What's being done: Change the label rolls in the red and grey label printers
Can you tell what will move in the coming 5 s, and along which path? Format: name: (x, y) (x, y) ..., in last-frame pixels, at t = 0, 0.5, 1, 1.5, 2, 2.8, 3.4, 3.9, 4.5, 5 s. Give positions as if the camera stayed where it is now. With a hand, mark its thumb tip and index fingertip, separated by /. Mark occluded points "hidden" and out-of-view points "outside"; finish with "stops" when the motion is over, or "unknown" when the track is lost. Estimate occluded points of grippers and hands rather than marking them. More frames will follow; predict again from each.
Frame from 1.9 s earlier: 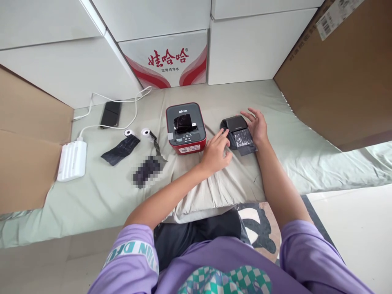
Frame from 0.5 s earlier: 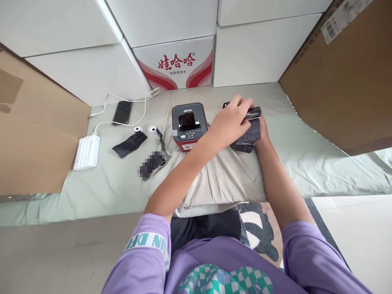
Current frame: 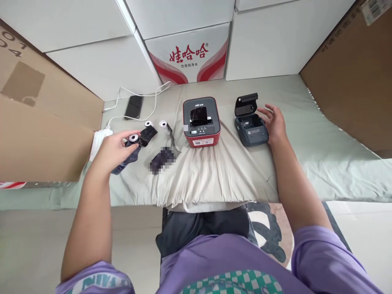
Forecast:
black label roll with white core: (133, 140) (140, 145) stops
black label roll with dark core: (164, 158) (164, 158) (195, 153) (251, 116) (251, 118) (251, 121) (256, 123) stops
left hand: (144, 146)/(142, 133) (165, 152)/(164, 140) (189, 145)/(201, 147) (258, 113)/(254, 111) (247, 116)/(247, 110) (245, 122)/(249, 123) (246, 115)/(249, 111) (247, 121)/(246, 111) (197, 112)/(189, 108) (193, 133)/(180, 131)
right hand: (274, 105)/(267, 106) (273, 104)/(266, 106) (271, 105)/(266, 105) (276, 104)/(271, 105) (256, 118)/(255, 111) (255, 122)/(254, 114) (267, 108)/(263, 110) (260, 116)/(260, 110) (269, 112)/(270, 109) (272, 112)/(273, 109)

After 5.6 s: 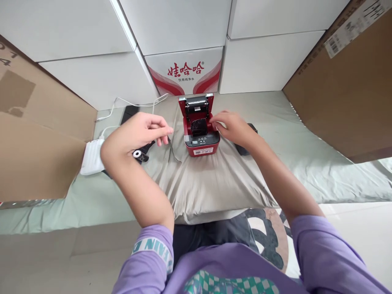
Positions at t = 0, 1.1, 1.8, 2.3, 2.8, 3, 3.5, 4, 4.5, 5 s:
black label roll with white core: (138, 155) (138, 155) (145, 127) (203, 99) (208, 113) (202, 118) (199, 130) (201, 125) stops
left hand: (174, 133)/(169, 138) (82, 160)/(81, 169) (67, 123)/(74, 128) (199, 119)/(191, 94) (199, 122)/(197, 123) (210, 125)/(201, 134) (198, 146)/(193, 148) (191, 124)/(190, 126) (191, 119)/(185, 117) (198, 134)/(191, 123)
right hand: (217, 124)/(211, 126) (150, 160)/(143, 160) (155, 129)/(134, 129) (198, 105)/(205, 93) (202, 121)/(204, 108) (203, 127)/(197, 118) (203, 127)/(193, 126) (206, 102)/(198, 102) (209, 118)/(205, 114) (207, 131)/(203, 119)

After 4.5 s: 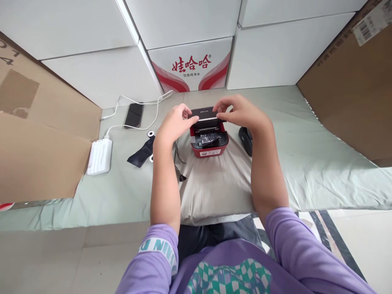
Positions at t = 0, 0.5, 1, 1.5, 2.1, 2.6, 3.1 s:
grey label printer: (246, 140) (246, 140) (246, 140) (246, 140) (246, 140) (246, 140) (261, 137)
left hand: (198, 118)/(191, 116) (205, 134)/(197, 122) (192, 110)/(187, 102) (249, 163)/(253, 154) stops
right hand: (217, 117)/(213, 113) (214, 132)/(210, 118) (238, 104)/(241, 95) (274, 118)/(265, 121) (279, 117)/(270, 122) (291, 113)/(278, 114) (293, 116)/(277, 108)

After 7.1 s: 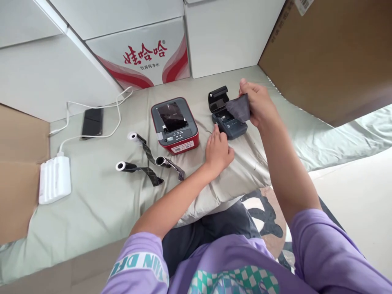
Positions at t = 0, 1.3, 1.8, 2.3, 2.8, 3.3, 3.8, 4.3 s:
label roll with wide black tail: (241, 106) (233, 111) (224, 115) (237, 116) stops
left hand: (227, 147)/(228, 141) (232, 137)/(235, 119) (233, 134)/(235, 132) (233, 130)/(237, 128) (222, 132)/(226, 123) (217, 138)/(222, 117) (206, 108)/(211, 84) (165, 137)/(159, 135)
right hand: (238, 75)/(247, 96) (232, 118)/(225, 109) (225, 117)/(215, 112) (223, 89)/(224, 87) (235, 111)/(232, 104) (232, 112)/(231, 102) (246, 101)/(243, 102) (248, 100)/(247, 102)

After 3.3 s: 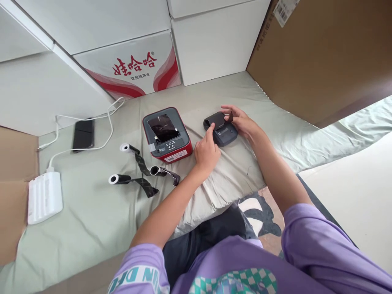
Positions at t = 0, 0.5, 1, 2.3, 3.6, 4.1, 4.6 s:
black label roll with white core: (164, 127) (164, 127) (164, 127) hidden (88, 121) (22, 148) (42, 157)
left hand: (210, 146)/(214, 125) (195, 123)/(197, 100) (157, 149)/(152, 146) unknown
right hand: (222, 120)/(221, 110) (235, 110)/(233, 109) (237, 109)/(236, 110) (234, 108)/(234, 111) (235, 110)/(234, 112) (237, 112)/(233, 111) (238, 113)/(234, 111)

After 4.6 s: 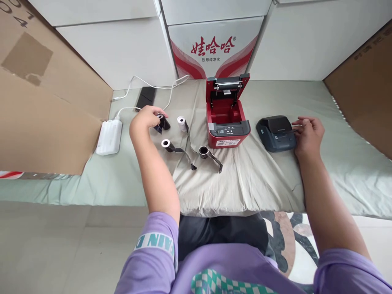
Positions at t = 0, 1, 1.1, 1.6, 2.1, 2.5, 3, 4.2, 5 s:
black label roll with white core: (164, 98) (181, 122) stops
white label roll with black tail: (182, 123) (184, 113) (183, 105) (207, 94) (227, 112) (227, 115) (227, 120) stops
right hand: (303, 122)/(299, 119) (302, 121)/(299, 119) (301, 120)/(299, 119) (302, 117)/(299, 119) (301, 118)/(297, 119) (301, 118)/(297, 119) (321, 115)/(315, 115) (240, 116)/(236, 93) (309, 124)/(300, 121)

